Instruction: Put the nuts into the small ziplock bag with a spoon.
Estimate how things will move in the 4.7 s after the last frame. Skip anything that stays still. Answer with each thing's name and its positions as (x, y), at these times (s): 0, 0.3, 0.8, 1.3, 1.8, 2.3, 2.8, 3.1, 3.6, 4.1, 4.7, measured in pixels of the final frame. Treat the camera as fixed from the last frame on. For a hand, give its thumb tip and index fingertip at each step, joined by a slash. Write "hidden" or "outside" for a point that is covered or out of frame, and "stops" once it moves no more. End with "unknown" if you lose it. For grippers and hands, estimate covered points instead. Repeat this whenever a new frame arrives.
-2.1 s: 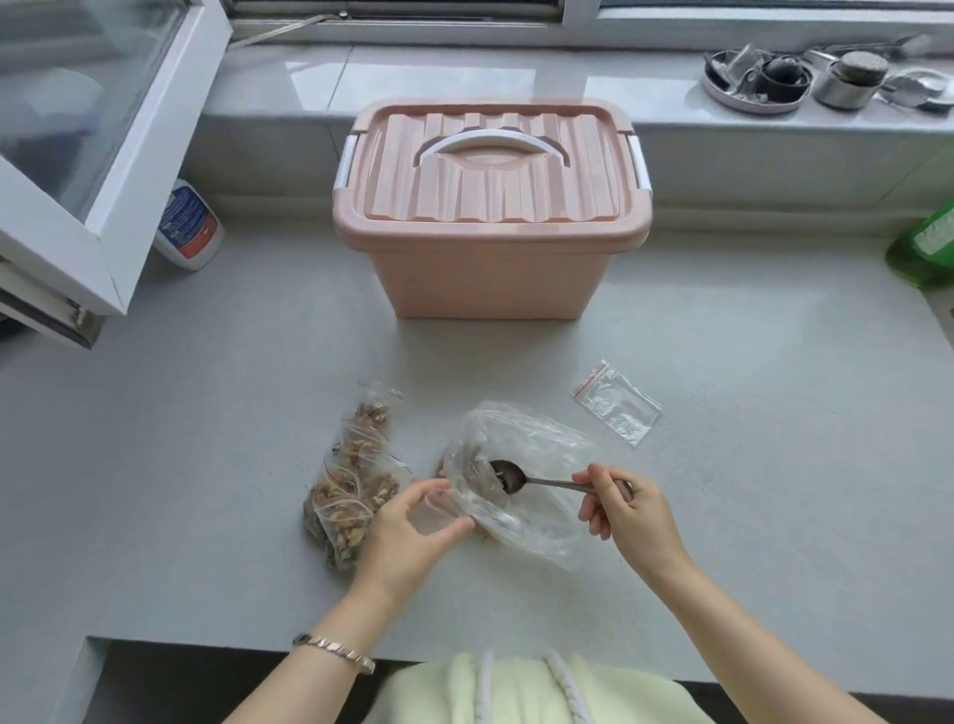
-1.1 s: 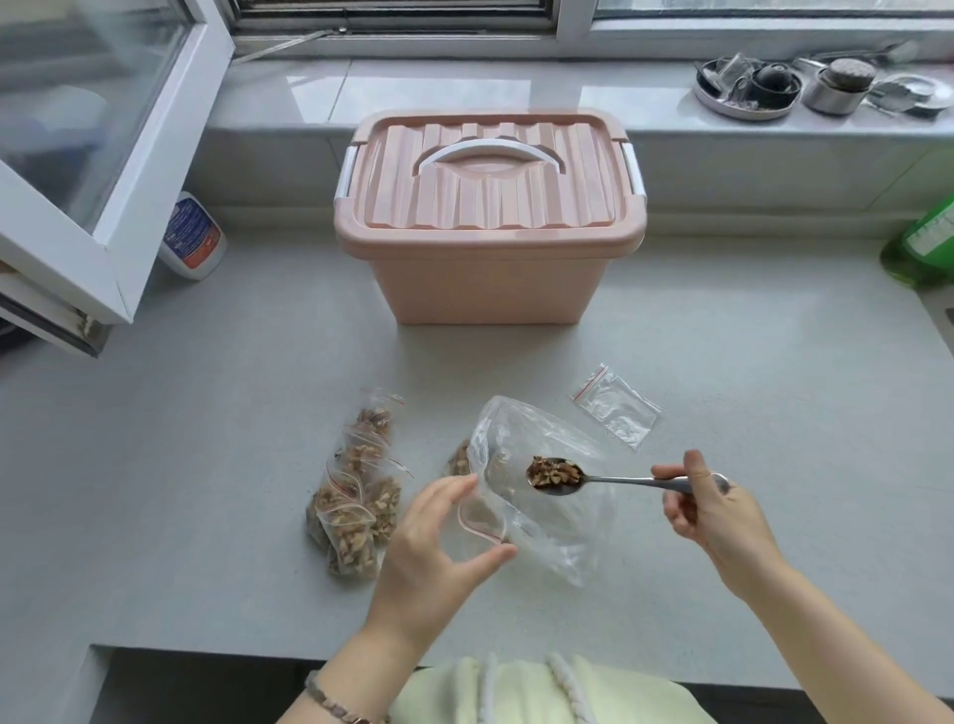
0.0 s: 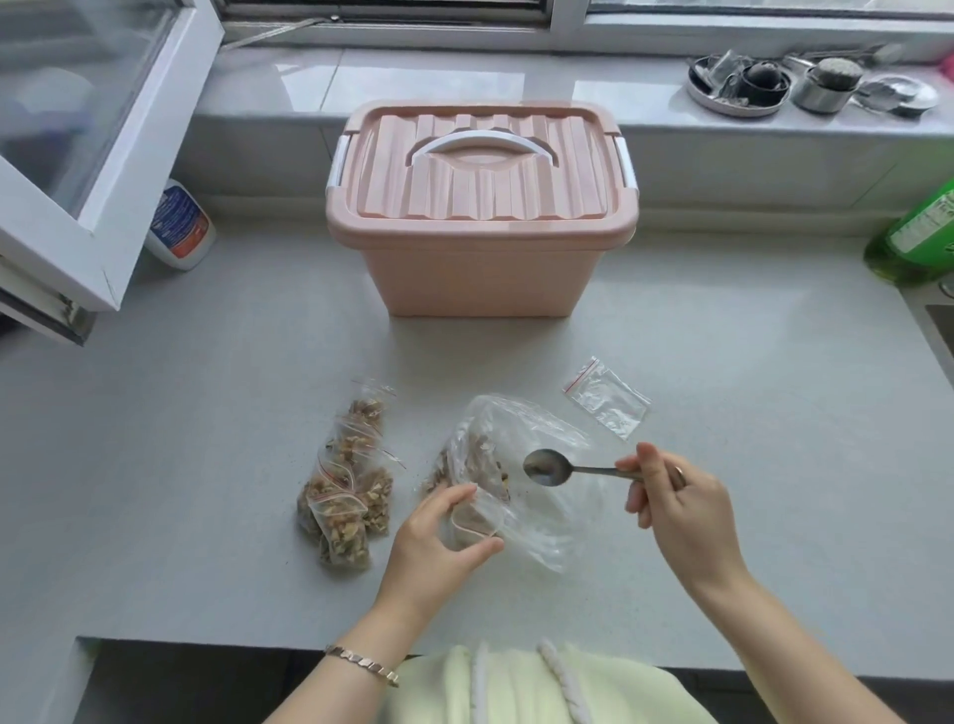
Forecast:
metal spoon: (602, 472) (565, 480) (569, 508) (561, 506) (558, 507) (562, 518) (602, 492) (595, 482) (529, 497) (553, 481) (568, 463)
small ziplock bag with nuts: (471, 525) (470, 522) (454, 522) (454, 523) (464, 534) (476, 526) (452, 520) (466, 519) (469, 522) (481, 531) (457, 520)
left hand: (498, 542)/(482, 487) (502, 531)/(486, 484) (482, 527)/(463, 482) (483, 532)/(466, 486) (494, 543)/(473, 498) (504, 535)/(489, 492) (479, 536)/(462, 480) (494, 538)/(473, 471) (498, 538)/(474, 471) (509, 551)/(501, 496) (487, 532)/(468, 483)
right hand: (642, 441)/(613, 471) (598, 473)/(574, 486) (604, 503)/(579, 518) (604, 489)/(576, 510) (590, 501)/(562, 514) (606, 494)/(578, 517) (658, 459)/(623, 487) (659, 424)/(622, 469) (544, 459)/(534, 499) (579, 482)/(558, 491) (601, 466)/(579, 472)

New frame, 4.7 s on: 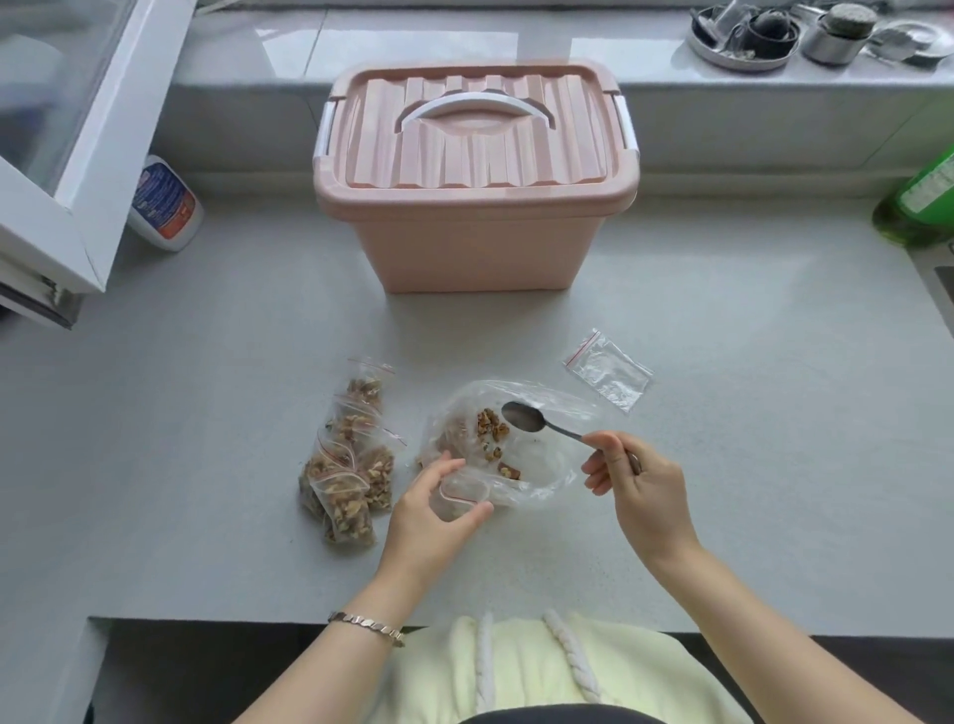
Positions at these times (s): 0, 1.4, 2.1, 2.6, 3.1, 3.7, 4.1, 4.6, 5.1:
metal spoon: (569, 434) (554, 475) (569, 456) (543, 466) (564, 471) (591, 484) (580, 498) (568, 501) (602, 472)
small ziplock bag with nuts: (459, 494) (462, 493) (465, 501) (462, 479) (479, 495) (471, 513) (481, 513) (479, 501) (453, 505)
left hand: (490, 505)/(469, 458) (491, 501)/(480, 459) (493, 510)/(463, 449) (494, 474)/(451, 436) (502, 506)/(473, 444) (495, 532)/(481, 479) (513, 531)/(501, 490) (512, 516)/(497, 478) (479, 518)/(462, 479)
right hand: (603, 437)/(580, 443) (596, 459)/(564, 473) (629, 399)/(594, 442) (609, 437)/(565, 470) (612, 429)/(582, 466) (649, 472)/(611, 483) (638, 492)/(600, 503) (610, 476)/(581, 501) (662, 451)/(624, 473)

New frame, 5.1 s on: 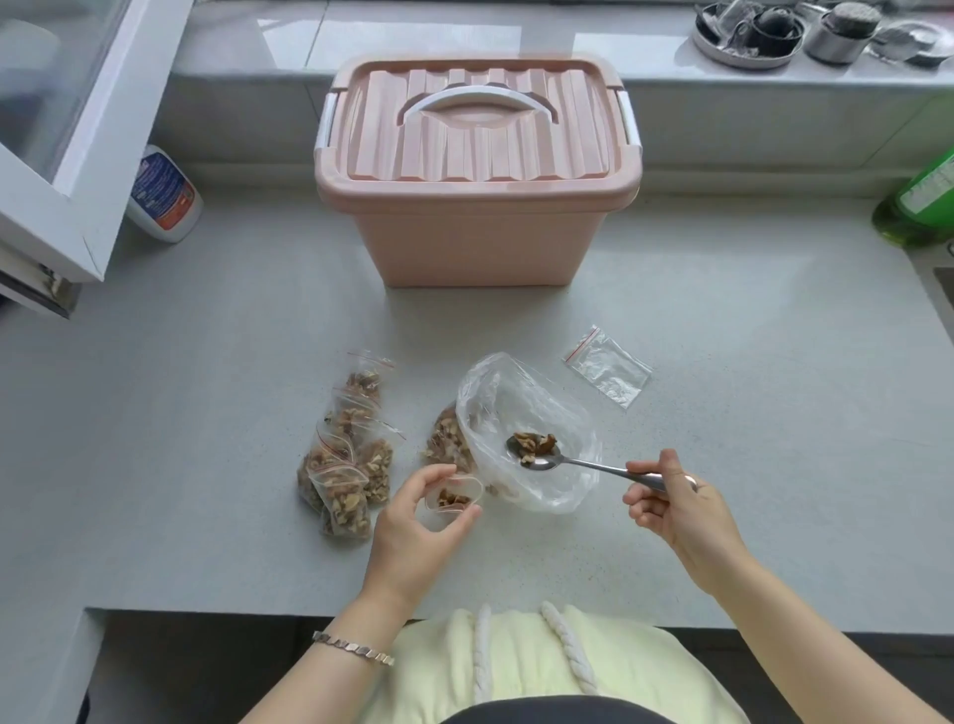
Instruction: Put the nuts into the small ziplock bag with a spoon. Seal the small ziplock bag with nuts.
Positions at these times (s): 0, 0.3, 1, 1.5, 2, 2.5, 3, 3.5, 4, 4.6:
metal spoon: (601, 467) (605, 448) (591, 432) (551, 444) (537, 459) (558, 449) (547, 456) (610, 453) (523, 472) (572, 421)
small ziplock bag with nuts: (452, 499) (454, 489) (460, 486) (440, 479) (449, 479) (454, 477) (453, 484) (458, 491) (467, 494) (471, 489)
left hand: (478, 512)/(461, 473) (481, 501)/(461, 451) (490, 497)/(470, 448) (471, 486)/(447, 447) (480, 486)/(466, 451) (480, 488)/(467, 453) (481, 494)/(468, 463) (485, 501)/(468, 457) (490, 504)/(476, 457) (503, 501)/(483, 446)
right hand: (660, 446)/(622, 468) (670, 419)/(629, 445) (642, 399)/(606, 431) (577, 423)/(553, 441) (572, 438)/(543, 459) (597, 423)/(569, 446) (592, 434)/(561, 453) (671, 422)/(636, 448) (548, 446)/(530, 479) (605, 395)/(578, 420)

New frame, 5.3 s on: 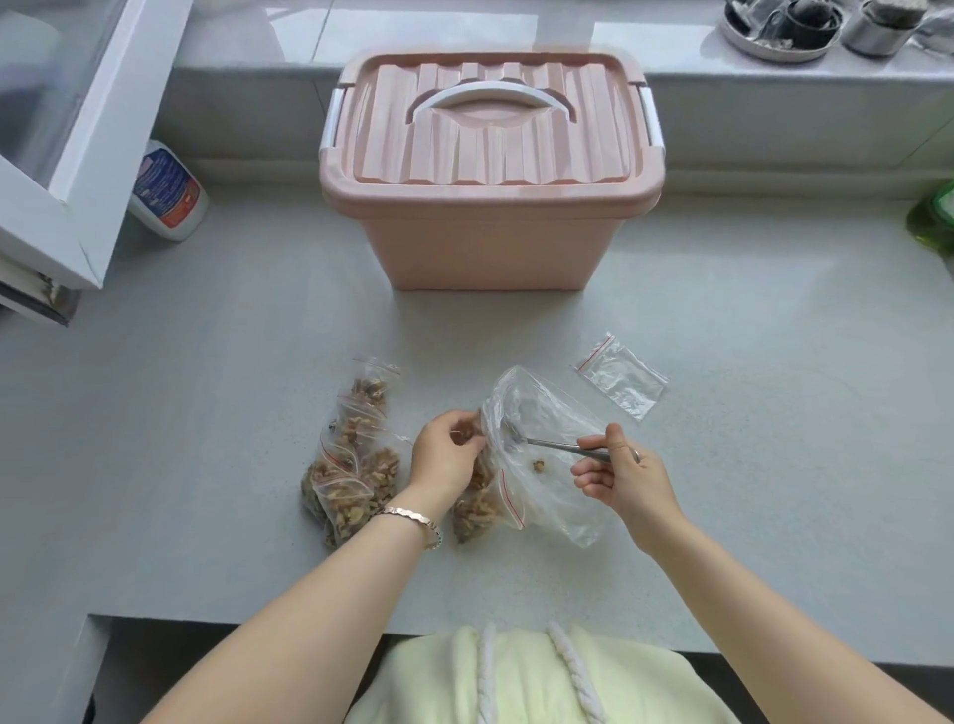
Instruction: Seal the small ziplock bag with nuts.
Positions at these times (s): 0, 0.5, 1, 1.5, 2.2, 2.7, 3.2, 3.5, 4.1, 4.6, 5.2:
metal spoon: (566, 448) (576, 446) (638, 459) (646, 470) (608, 472) (634, 455) (622, 431) (591, 427) (575, 428) (569, 457) (606, 457)
large clear plastic bag of nuts: (538, 452) (545, 451) (552, 456) (552, 456) (552, 456) (557, 452) (528, 433) (528, 440) (534, 444) (534, 454) (539, 452)
small ziplock bag with nuts: (483, 511) (483, 511) (483, 511) (508, 516) (485, 525) (523, 515) stops
left hand: (482, 432)/(481, 415) (475, 431)/(489, 425) (526, 481)/(492, 422) (522, 519)/(501, 461) (509, 522)/(482, 474) (567, 429)/(501, 402) (443, 427)/(435, 430) (491, 421)/(479, 401) (503, 432)/(486, 397) (499, 446)/(489, 391) (497, 426)/(507, 392)
right hand: (607, 422)/(577, 445) (623, 424)/(591, 445) (709, 441)/(668, 459) (716, 420)/(674, 461) (670, 439)/(622, 470) (683, 427)/(647, 458) (656, 416)/(631, 439) (622, 411)/(597, 430) (611, 422)/(585, 437) (607, 447)/(578, 461) (672, 440)/(634, 459)

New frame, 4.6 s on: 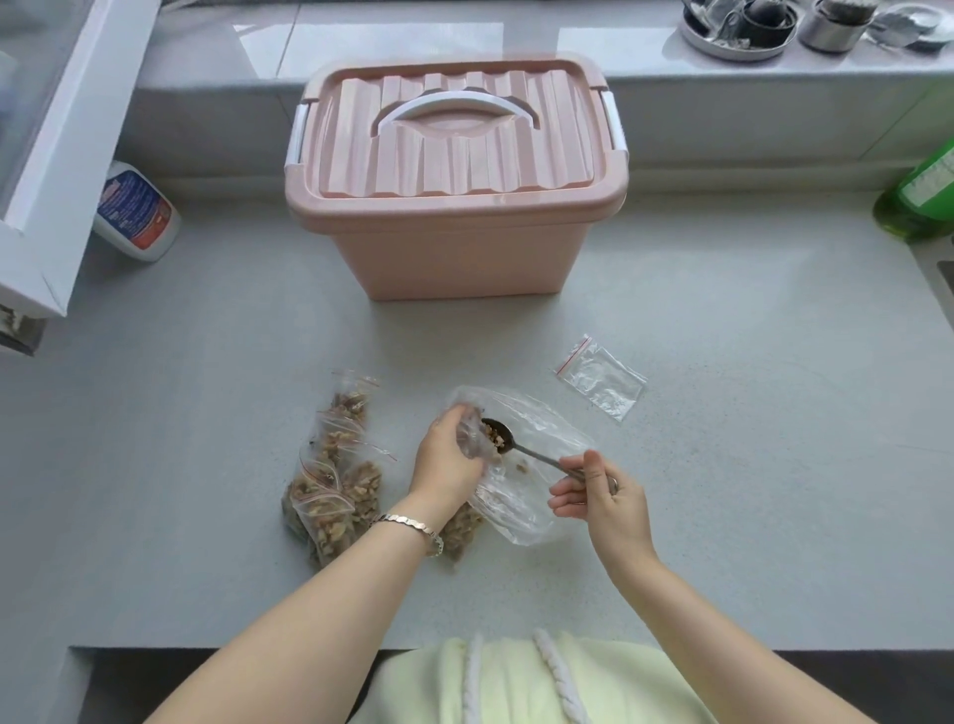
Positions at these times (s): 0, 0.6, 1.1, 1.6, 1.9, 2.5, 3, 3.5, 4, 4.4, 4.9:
metal spoon: (549, 461) (586, 459) (597, 454) (561, 481) (492, 500) (493, 510) (496, 499) (576, 447) (729, 503) (747, 582) (732, 583)
small ziplock bag with nuts: (459, 528) (459, 528) (461, 503) (437, 516) (440, 521) (451, 511) (439, 508) (388, 500) (372, 508) stops
left hand: (480, 453)/(469, 398) (476, 434)/(484, 399) (487, 515)/(427, 465) (447, 535)/(435, 483) (461, 537)/(434, 481) (468, 520)/(435, 462) (459, 511)/(412, 451) (404, 493)/(374, 490) (547, 514)/(539, 502) (607, 572)/(602, 548) (614, 570)/(634, 556)
right hand: (585, 449)/(558, 465) (649, 439)/(613, 460) (668, 418)/(626, 449) (618, 406)/(587, 462) (512, 461)/(499, 500) (518, 491)/(506, 519) (516, 478)/(506, 502) (636, 406)/(595, 439) (816, 448)/(743, 489) (806, 531)/(756, 574) (807, 542)/(753, 575)

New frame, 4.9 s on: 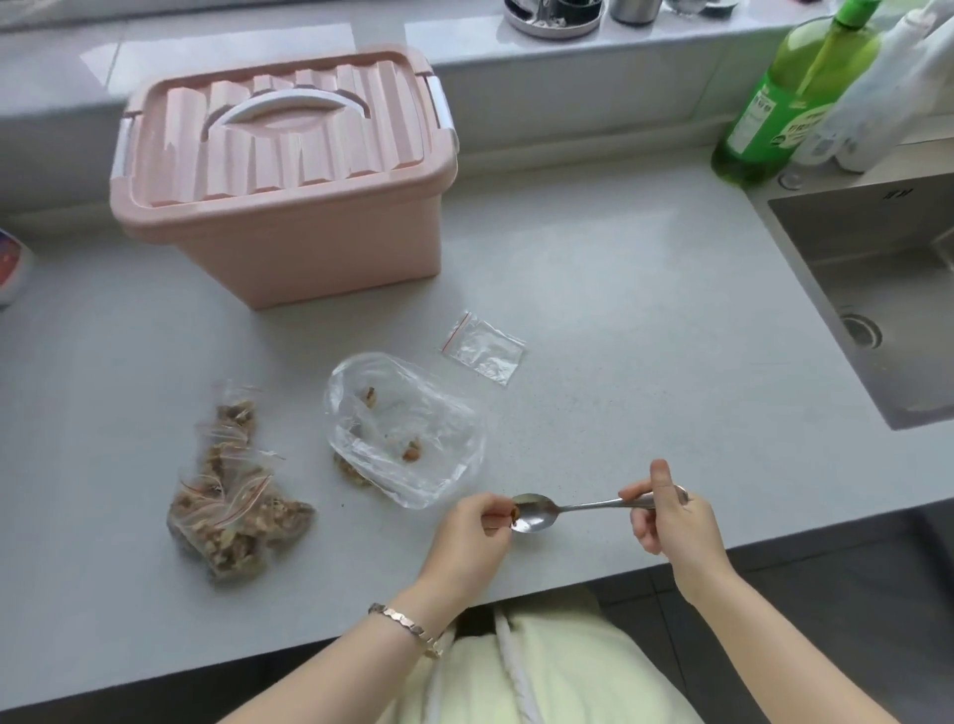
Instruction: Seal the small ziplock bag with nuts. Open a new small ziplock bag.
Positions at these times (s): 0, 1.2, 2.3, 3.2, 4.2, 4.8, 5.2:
metal spoon: (596, 506) (467, 430) stops
empty small ziplock bag with red strip: (484, 348) (480, 344) (391, 449) (352, 464) (361, 481) (360, 481) (365, 498)
small nut piece: (513, 514) (411, 415) stops
left hand: (502, 519)/(519, 502) (351, 432)/(352, 391) (360, 459)/(372, 472) (358, 453)/(361, 465) (340, 487)/(327, 512) (401, 512)/(364, 415) (389, 515)/(363, 446)
right hand: (655, 456)/(618, 496) (486, 371)/(496, 352) (393, 465)/(389, 451) (345, 472)/(325, 474) (380, 474)/(378, 486) (379, 493)/(381, 497) (390, 495)/(395, 501)

